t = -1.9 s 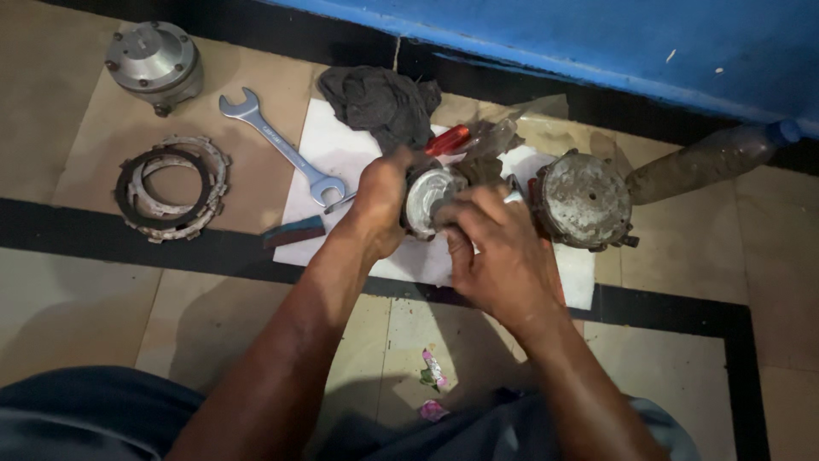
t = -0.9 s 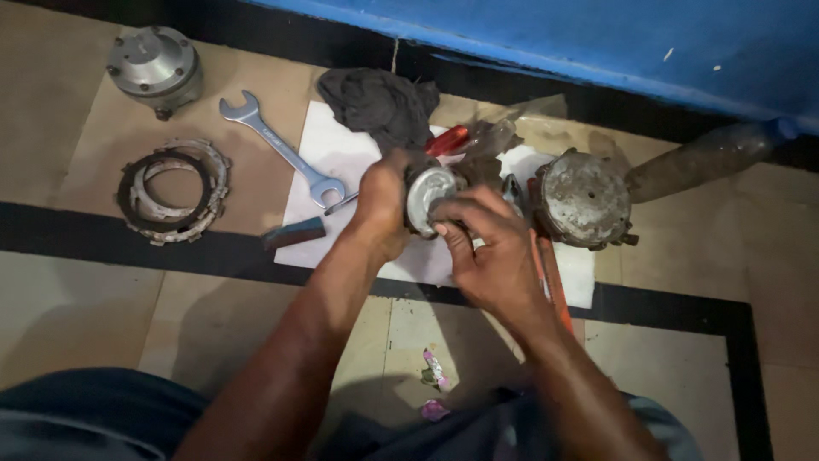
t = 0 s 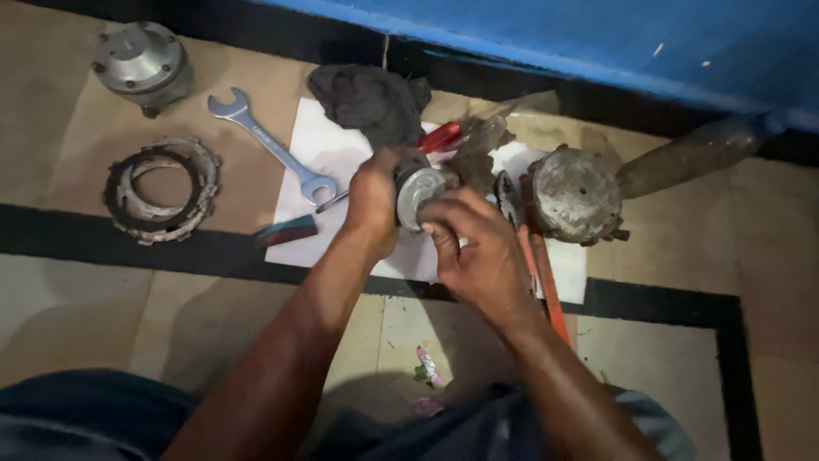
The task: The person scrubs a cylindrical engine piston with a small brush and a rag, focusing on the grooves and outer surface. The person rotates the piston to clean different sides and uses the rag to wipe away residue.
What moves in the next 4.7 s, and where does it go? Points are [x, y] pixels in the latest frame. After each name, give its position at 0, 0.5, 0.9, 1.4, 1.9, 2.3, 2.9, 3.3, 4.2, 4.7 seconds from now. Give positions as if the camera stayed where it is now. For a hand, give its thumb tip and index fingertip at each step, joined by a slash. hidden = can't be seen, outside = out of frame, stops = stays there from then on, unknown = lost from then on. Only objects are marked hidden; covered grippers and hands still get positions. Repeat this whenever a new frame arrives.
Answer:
silver engine piston: [418, 196] [427, 189] [406, 183] [420, 186] [422, 190] [424, 189] [433, 200] [438, 210] [421, 195] [443, 203]
small blue-backed sandpaper piece: [429, 214] [438, 209] [507, 186] [452, 195] [476, 186] [472, 206] [486, 186] [457, 194] [468, 215] [459, 211]
left hand: [394, 152]/[425, 156] [396, 149]/[424, 153] [360, 150]/[399, 142] [381, 156]/[414, 156] [380, 154]/[416, 150] [377, 147]/[423, 151] [396, 161]/[425, 160] [417, 167]/[441, 174] [391, 158]/[408, 161] [423, 182]/[436, 164]
right hand: [427, 223]/[425, 213] [432, 221]/[433, 214] [496, 192]/[494, 185] [439, 208]/[443, 200] [473, 180]/[478, 177] [455, 211]/[470, 183] [485, 196]/[485, 176] [453, 206]/[456, 190] [457, 215]/[455, 216] [459, 196]/[465, 206]

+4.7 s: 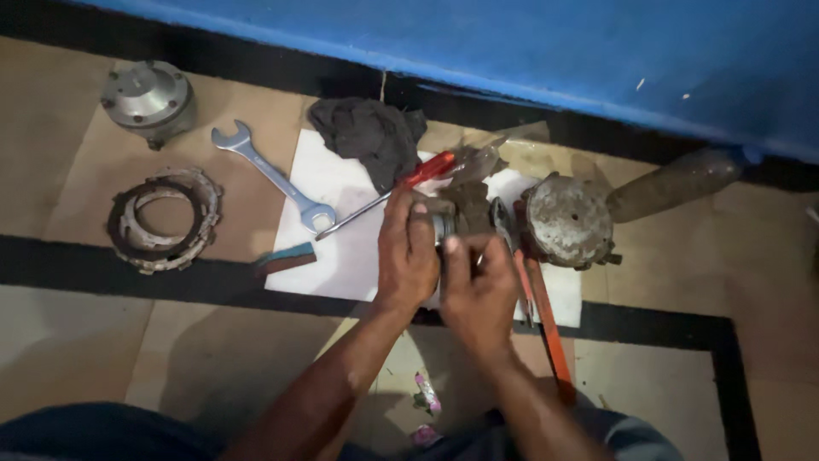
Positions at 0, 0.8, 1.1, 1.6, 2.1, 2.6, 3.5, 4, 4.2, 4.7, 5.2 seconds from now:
silver engine piston: [439, 230] [419, 235] [416, 242] [407, 244] [405, 242] [408, 240] [407, 245] [407, 243] [404, 241] stops
small blue-backed sandpaper piece: [454, 238] [481, 236] [443, 241] [429, 247] [423, 214] [422, 209] [427, 217] [427, 232] [421, 211] [422, 214] [423, 217]
left hand: [419, 210]/[431, 193] [401, 207]/[404, 202] [418, 231]/[408, 210] [422, 269]/[396, 218] [425, 270]/[401, 213] [415, 274]/[398, 214] [422, 270]/[407, 212] [413, 267]/[404, 214] [416, 269]/[403, 217] [425, 273]/[411, 217] [418, 269]/[403, 207]
right hand: [454, 224]/[460, 233] [483, 220]/[481, 227] [439, 252]/[446, 243] [433, 249]/[431, 251] [421, 205]/[425, 205] [423, 197]/[429, 201] [426, 208]/[431, 212] [431, 226]/[435, 235] [419, 196]/[423, 203] [423, 198]/[429, 206] [430, 209]/[433, 204]

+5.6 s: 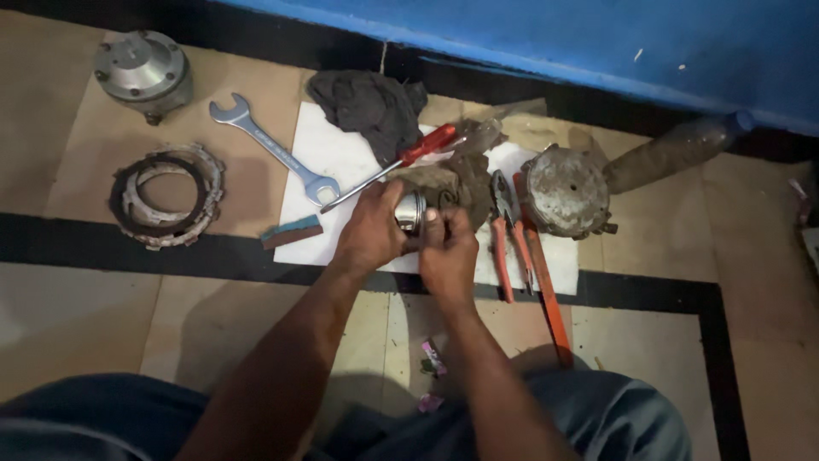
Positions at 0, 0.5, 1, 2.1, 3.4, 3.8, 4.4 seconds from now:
small blue-backed sandpaper piece: [429, 218] [426, 211] [425, 210] [431, 231] [448, 228] [467, 204] [457, 206]
left hand: [426, 241]/[408, 185] [418, 233]/[405, 184] [420, 236]/[409, 185] [427, 237]/[401, 186] [426, 213]/[413, 168] [462, 205]/[454, 181] [462, 201]/[454, 193]
right hand: [433, 215]/[434, 222] [429, 207]/[435, 201] [425, 207]/[432, 208] [441, 230]/[447, 233] [440, 231]/[457, 214] [457, 209]/[467, 184] [453, 215]/[459, 195]

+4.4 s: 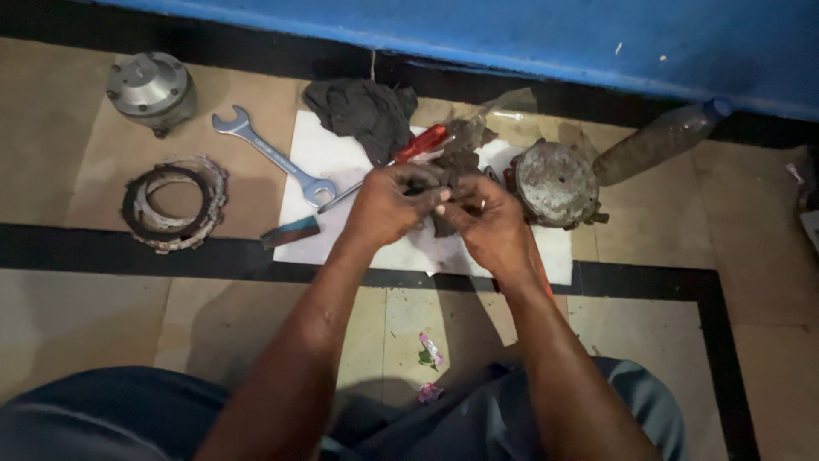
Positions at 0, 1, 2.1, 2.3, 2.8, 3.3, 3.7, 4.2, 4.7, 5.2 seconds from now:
small blue-backed sandpaper piece: [444, 199] [462, 175] [454, 182] [458, 188] [471, 193] [468, 185] [435, 183] [450, 201] [449, 194] [432, 195]
left hand: [447, 193]/[440, 186] [447, 184]/[453, 195] [448, 193]/[437, 192] [439, 194]/[428, 190] [415, 223]/[404, 177] [404, 163]/[428, 175] [385, 149]/[421, 166] [408, 156]/[431, 169] [405, 148]/[429, 163] [405, 150]/[427, 163]
right hand: [441, 207]/[446, 187] [459, 188]/[460, 174] [453, 200]/[445, 186] [461, 192]/[452, 182] [467, 196]/[464, 176] [466, 192]/[464, 172] [444, 202]/[437, 178] [452, 179]/[436, 173] [446, 182]/[438, 174] [434, 189]/[438, 175]

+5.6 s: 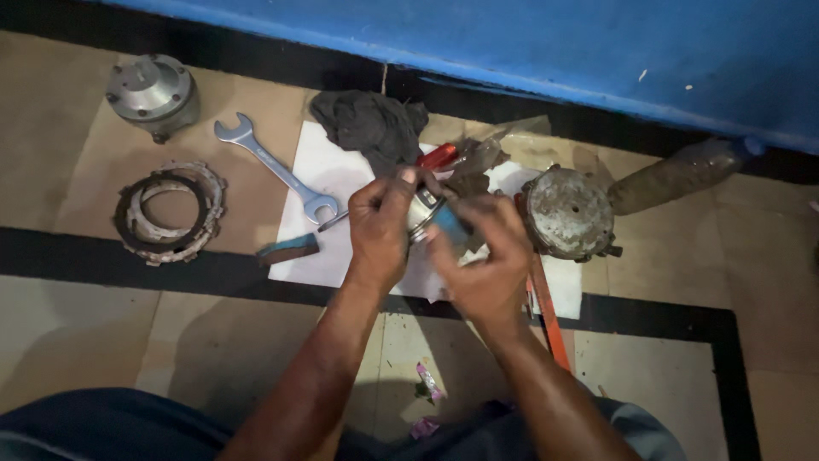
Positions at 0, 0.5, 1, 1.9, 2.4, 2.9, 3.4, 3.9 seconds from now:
small blue-backed sandpaper piece: [448, 225] [437, 234] [447, 219] [447, 233] [455, 232] [434, 236] [430, 237] [448, 225]
right hand: [443, 224]/[452, 209] [428, 238]/[444, 208] [446, 199]/[437, 197] [459, 196]/[442, 190] [438, 226]/[445, 205] [426, 243]/[446, 214] [422, 238]/[442, 211] [446, 206]/[440, 185]

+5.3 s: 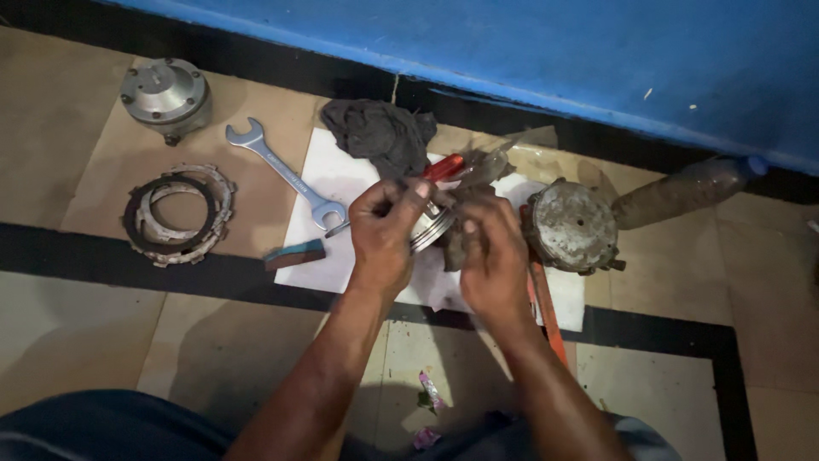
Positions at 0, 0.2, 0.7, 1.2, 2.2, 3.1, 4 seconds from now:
silver engine piston: [430, 223] [427, 221] [434, 224] [434, 226] [430, 226] [428, 222] [405, 247]
small blue-backed sandpaper piece: [461, 213] [452, 223] [462, 219] [460, 218] [454, 216] [465, 233] [434, 254]
left hand: [422, 189]/[412, 217] [418, 187]/[411, 212] [422, 196]/[423, 212] [430, 194]/[421, 218] [423, 193]/[414, 219] [417, 196]/[416, 211] [413, 277]/[400, 219]
right hand: [466, 235]/[453, 217] [468, 240]/[453, 223] [472, 235]/[458, 210] [471, 238]/[454, 212] [463, 236]/[448, 210] [471, 238]/[464, 224] [454, 265]/[450, 257]

